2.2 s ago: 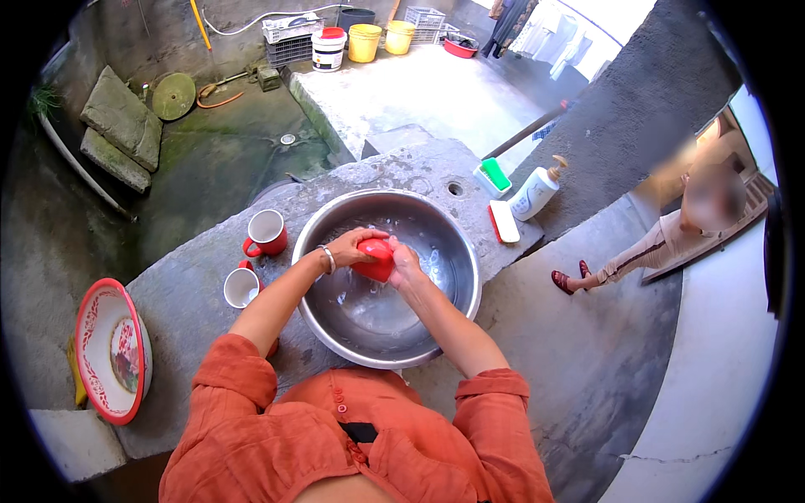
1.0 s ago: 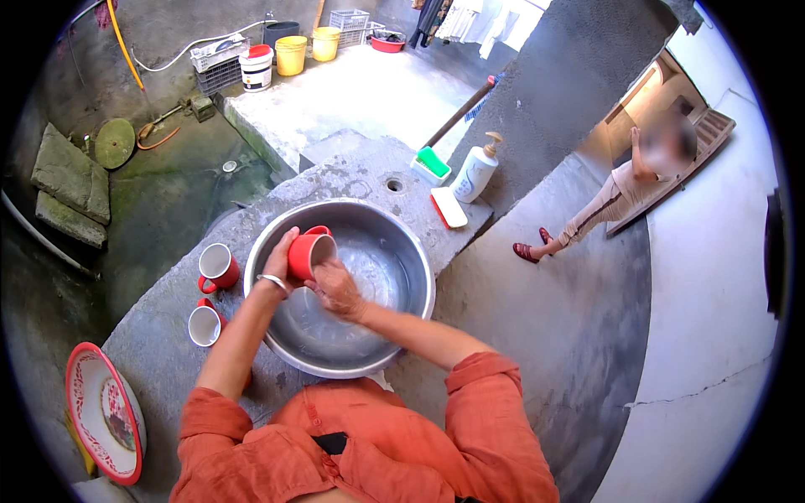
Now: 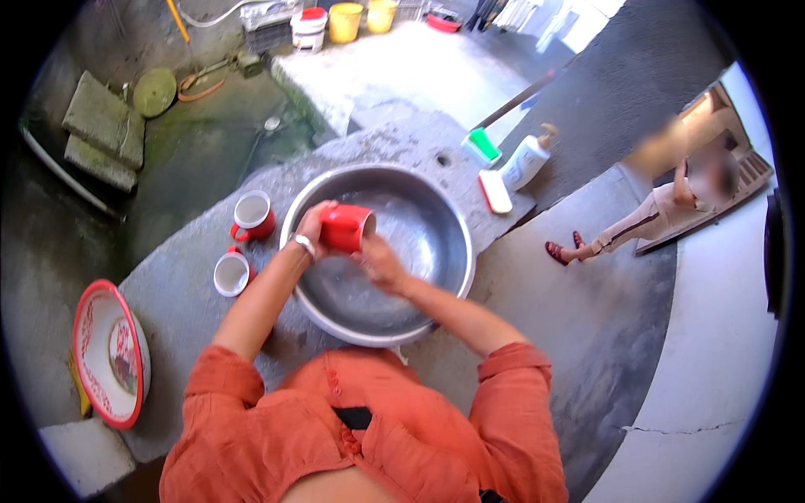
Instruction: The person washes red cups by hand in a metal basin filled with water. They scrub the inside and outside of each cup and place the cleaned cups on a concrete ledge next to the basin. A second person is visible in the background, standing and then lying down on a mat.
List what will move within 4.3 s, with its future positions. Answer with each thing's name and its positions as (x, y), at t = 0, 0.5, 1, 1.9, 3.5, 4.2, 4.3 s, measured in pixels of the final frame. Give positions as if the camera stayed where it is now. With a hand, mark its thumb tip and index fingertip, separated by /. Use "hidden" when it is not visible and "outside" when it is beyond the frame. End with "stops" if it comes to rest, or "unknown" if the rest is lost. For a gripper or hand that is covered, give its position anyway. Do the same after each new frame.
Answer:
red mug with white interior: (347, 228) (356, 228) (358, 224) (367, 220) (356, 228) (370, 231) (365, 236)
left hand: (334, 200)/(352, 207) (356, 201)/(349, 207) (345, 200)/(355, 211) (343, 195)/(361, 201) (334, 204)/(350, 212) (358, 208)/(370, 221) (359, 210)/(370, 223)
right hand: (356, 250)/(351, 231) (396, 239)/(394, 230) (361, 241)/(361, 234) (365, 241)/(370, 235) (363, 234)/(362, 221) (375, 232)/(365, 227) (376, 230)/(365, 228)

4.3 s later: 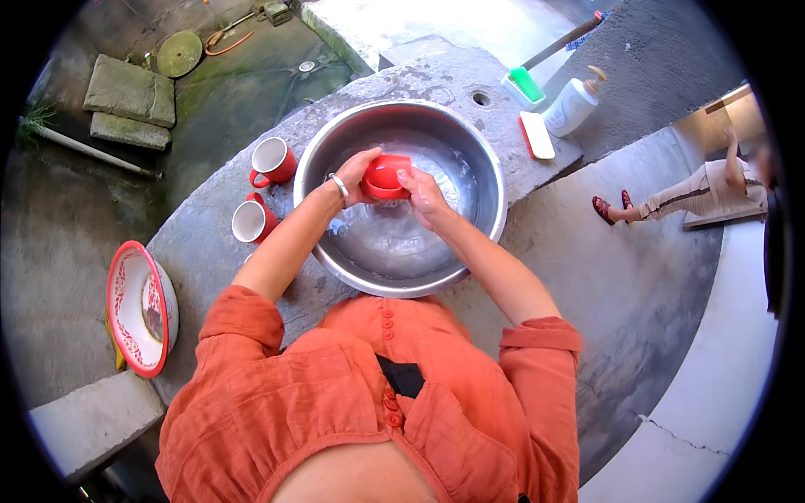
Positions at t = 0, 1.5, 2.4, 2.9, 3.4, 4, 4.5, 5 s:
red mug with white interior: (387, 177) (386, 172) (392, 158) (382, 175) (394, 173) (397, 159) (391, 160) (387, 176)
left hand: (380, 150)/(394, 164) (373, 143)/(391, 152) (371, 135)/(387, 136) (365, 147)/(378, 163) (380, 143)/(400, 150) (367, 138)/(397, 136) (368, 135)/(384, 140) (376, 149)/(375, 154)
right hand: (398, 171)/(388, 169) (385, 196)/(390, 188) (401, 158)/(395, 157) (429, 183)/(425, 176) (402, 176)/(400, 171) (403, 169)/(401, 163) (389, 186)/(392, 176) (404, 167)/(400, 169)

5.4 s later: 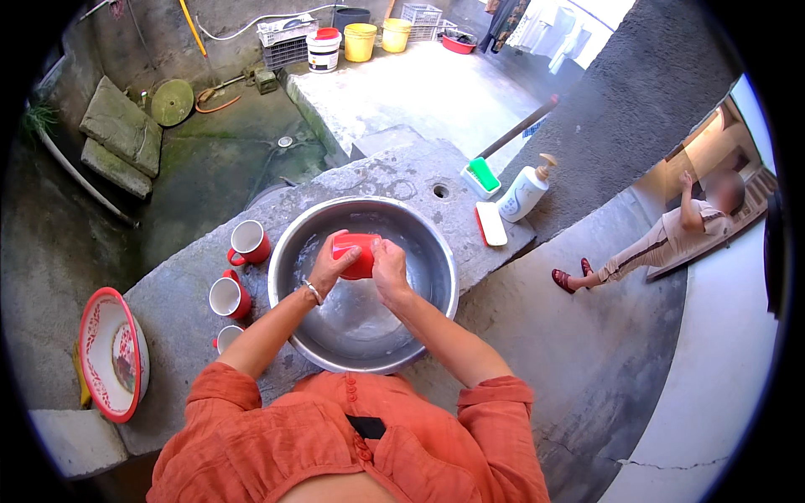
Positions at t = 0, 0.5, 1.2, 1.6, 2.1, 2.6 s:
red mug with white interior: (356, 255) (343, 267) (353, 258) (346, 252) (341, 264) (344, 257)
left hand: (353, 243)/(353, 232) (336, 239)/(344, 251) (338, 236)/(357, 245) (319, 230)/(353, 239) (340, 242)/(343, 246) (331, 237)/(347, 241)
right hand: (373, 240)/(365, 243) (381, 273)/(382, 274) (351, 264)/(352, 254) (348, 273)/(347, 253) (371, 263)/(367, 263) (350, 264)/(351, 263)

